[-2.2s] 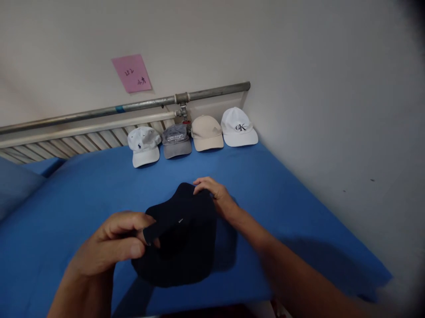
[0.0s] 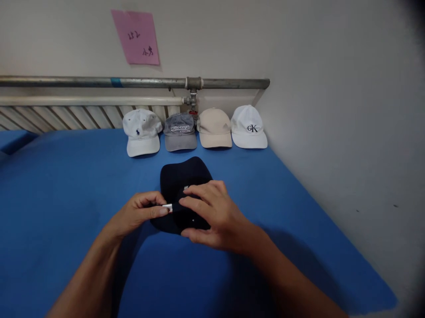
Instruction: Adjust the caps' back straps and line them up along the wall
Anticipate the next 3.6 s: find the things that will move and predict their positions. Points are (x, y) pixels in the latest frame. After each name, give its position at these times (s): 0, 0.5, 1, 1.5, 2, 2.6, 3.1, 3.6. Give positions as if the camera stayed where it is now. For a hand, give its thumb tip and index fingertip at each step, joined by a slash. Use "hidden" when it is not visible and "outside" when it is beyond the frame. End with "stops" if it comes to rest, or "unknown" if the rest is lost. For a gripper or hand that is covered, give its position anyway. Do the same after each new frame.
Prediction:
dark navy baseball cap: (184, 193) (187, 189) (188, 195) (188, 197) (188, 198) (188, 198) stops
left hand: (169, 210)/(165, 212) (172, 219)/(170, 220) (171, 216)/(171, 217) (172, 214)/(176, 206) (173, 212)/(176, 212) (175, 215)/(177, 218) (173, 218)/(171, 226) (166, 214)/(162, 222)
right hand: (183, 231)/(181, 204) (172, 226)/(172, 213) (181, 216)/(181, 213) (184, 207)/(184, 209) (182, 209)/(182, 210) (185, 212)/(184, 212) (196, 209)/(202, 214) (206, 203)/(211, 207)

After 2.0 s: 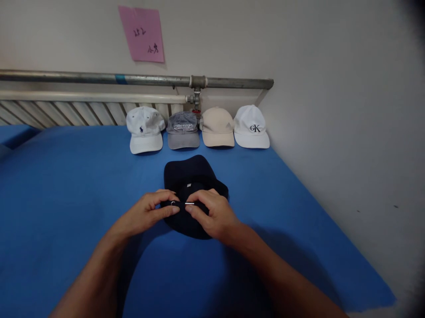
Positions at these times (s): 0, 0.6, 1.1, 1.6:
left hand: (178, 208)/(180, 209) (180, 211)/(181, 214) (178, 213)/(176, 221) (171, 210)/(167, 217)
right hand: (187, 205)/(187, 206) (190, 208)/(189, 208) (201, 205)/(207, 210) (211, 199)/(215, 204)

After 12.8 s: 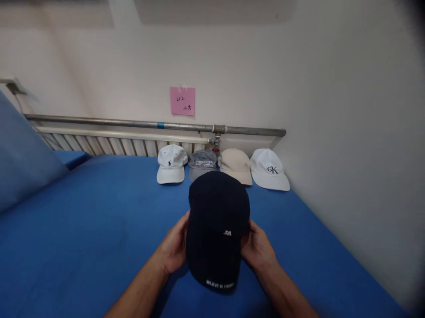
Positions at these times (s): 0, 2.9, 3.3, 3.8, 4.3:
dark navy baseball cap: (217, 228) (141, 166) stops
left hand: (194, 213)/(204, 225) (136, 193)/(128, 186) (148, 218)/(144, 210) unknown
right hand: (237, 216)/(239, 215) (210, 226)/(210, 230) (209, 242)/(209, 242) (251, 248)/(251, 247) (261, 223)/(259, 221)

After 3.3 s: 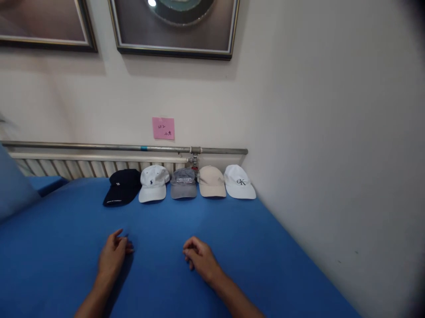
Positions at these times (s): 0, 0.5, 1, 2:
right hand: (183, 250)/(183, 250) (219, 250)/(219, 249) (228, 228)/(227, 227) (209, 202)/(218, 184)

